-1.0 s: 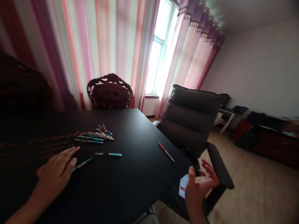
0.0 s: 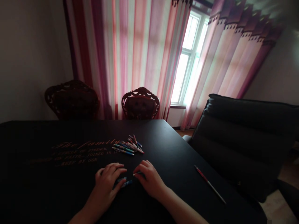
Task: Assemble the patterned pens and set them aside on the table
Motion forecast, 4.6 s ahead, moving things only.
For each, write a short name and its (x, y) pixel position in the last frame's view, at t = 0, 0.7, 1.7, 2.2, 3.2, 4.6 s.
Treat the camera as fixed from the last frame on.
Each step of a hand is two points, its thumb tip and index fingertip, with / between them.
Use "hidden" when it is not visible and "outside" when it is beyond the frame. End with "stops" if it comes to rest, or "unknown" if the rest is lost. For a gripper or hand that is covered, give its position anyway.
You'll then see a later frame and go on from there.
blue patterned pen barrel: (125, 184) (119, 183) stops
blue pen's silver tip section: (137, 173) (143, 173) (132, 186) (133, 190) (133, 184) (140, 178)
blue rubber grip sleeve: (144, 172) (143, 173) (133, 180) (134, 184) (129, 190) (128, 186)
dark ink refill: (132, 171) (126, 175) stops
left hand: (123, 179)/(126, 173) (118, 177)/(120, 175) unknown
right hand: (137, 174)/(135, 173) (142, 177)/(139, 174) (130, 195)/(135, 193) (129, 198)/(135, 196) (135, 173)/(136, 180) (148, 166)/(146, 166)

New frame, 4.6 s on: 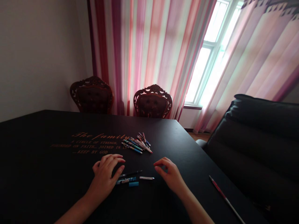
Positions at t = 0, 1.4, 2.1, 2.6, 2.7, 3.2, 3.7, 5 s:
blue pen's silver tip section: (147, 178) (148, 178) (147, 171) (147, 171) (146, 171) (145, 172) (146, 171) (145, 175)
blue rubber grip sleeve: (134, 184) (134, 184) (135, 183) (136, 170) (136, 170) (137, 174) (139, 174) (141, 176)
left hand: (124, 167)/(125, 163) (128, 176)/(127, 172) (132, 185)/(135, 181) (136, 171)/(134, 172) (136, 171)/(134, 171) (138, 173)/(136, 174) (140, 174)/(137, 174) (139, 178)/(136, 181)
right hand: (155, 167)/(153, 166) (153, 180)/(153, 177) (152, 173)/(152, 174) (150, 173)/(151, 173) (151, 173)/(152, 173) (149, 173)/(151, 174) (150, 168)/(148, 177) (149, 171)/(154, 184)

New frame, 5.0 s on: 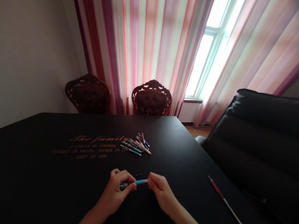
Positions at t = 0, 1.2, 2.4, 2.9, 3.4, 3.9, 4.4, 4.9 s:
blue patterned pen barrel: (124, 187) (124, 187) (124, 187) (124, 187) (124, 187) (125, 177) (129, 180) (129, 183)
blue pen's silver tip section: (144, 181) (150, 173) (153, 171) (150, 174) (148, 176) (156, 170) (150, 175) (146, 179)
blue rubber grip sleeve: (140, 182) (150, 173) (153, 171) (150, 173) (147, 176) (155, 169) (150, 175) (145, 179)
dark ink refill: hidden (132, 177) (133, 176) (135, 176) (136, 177) (145, 170) (141, 177) hidden
left hand: (138, 185)/(135, 188) (125, 177)/(125, 175) (128, 175)/(127, 178) (129, 175)/(128, 178) (134, 184)/(133, 176) (127, 178)/(127, 177) (131, 183)/(131, 181) (134, 185)/(133, 183)
right hand: (147, 178)/(152, 190) (151, 176)/(151, 175) (154, 173)/(153, 171) (152, 175)/(152, 173) (148, 177)/(148, 175) (157, 171)/(156, 169) (152, 177)/(151, 174) (148, 176)/(149, 182)

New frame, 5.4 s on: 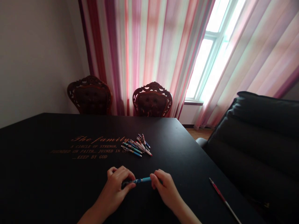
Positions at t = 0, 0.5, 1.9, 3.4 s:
blue patterned pen barrel: (131, 182) (131, 181) (134, 173) (233, 215)
blue pen's silver tip section: (148, 179) (147, 179) (152, 174) (216, 187)
blue rubber grip sleeve: (146, 179) (146, 179) (150, 174) (218, 189)
left hand: (134, 184)/(134, 182) (135, 185)/(135, 183) (124, 163)/(132, 170) (123, 164)/(129, 167)
right hand: (151, 174)/(153, 187) (150, 176)/(151, 185) (152, 175)/(152, 174) (235, 218)/(236, 223)

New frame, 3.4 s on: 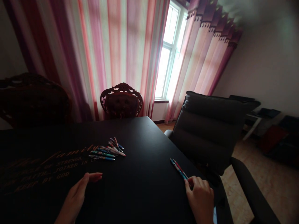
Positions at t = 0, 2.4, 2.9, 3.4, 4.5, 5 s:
blue patterned pen barrel: (186, 180) hidden hidden (180, 179) stops
white pen barrel: hidden hidden (99, 182) (93, 185) (89, 191) (89, 191)
white pen tip section with red band: hidden hidden (112, 176) (126, 164) (120, 171) (129, 162)
dark ink refill: hidden hidden hidden (104, 173) (97, 181) (99, 182)

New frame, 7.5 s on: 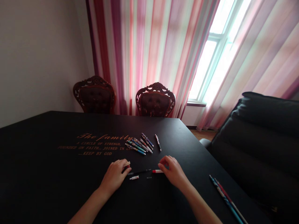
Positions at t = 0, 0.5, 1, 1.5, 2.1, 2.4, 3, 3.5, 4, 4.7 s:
white pen barrel: (129, 174) (135, 173) (140, 172) (141, 171) (132, 165) (138, 173) (138, 172) (127, 168) (136, 170) (137, 170)
dark ink refill: (140, 172) (140, 172) (140, 172) (140, 172) (140, 172) (140, 172) (140, 172) (140, 172) (148, 166) (143, 160)
small white pen plunger: (134, 178) hidden hidden hidden (138, 175) (142, 172) hidden hidden hidden hidden
left hand: (131, 168)/(129, 170) (146, 175)/(143, 180) (144, 172)/(146, 179) (142, 169)/(144, 176) (135, 167)/(138, 165) (141, 176)/(144, 174) (140, 174)/(141, 178) (129, 167)/(129, 169) (141, 171)/(141, 173) (140, 169)/(144, 173)
right hand: (160, 164)/(161, 165) (143, 177)/(143, 178) (151, 167)/(151, 172) (150, 171)/(146, 172) (142, 175)/(141, 177) (147, 171)/(145, 174) (147, 173)/(141, 166) (153, 167)/(150, 165) (155, 160)/(154, 165) (152, 168)/(151, 165)

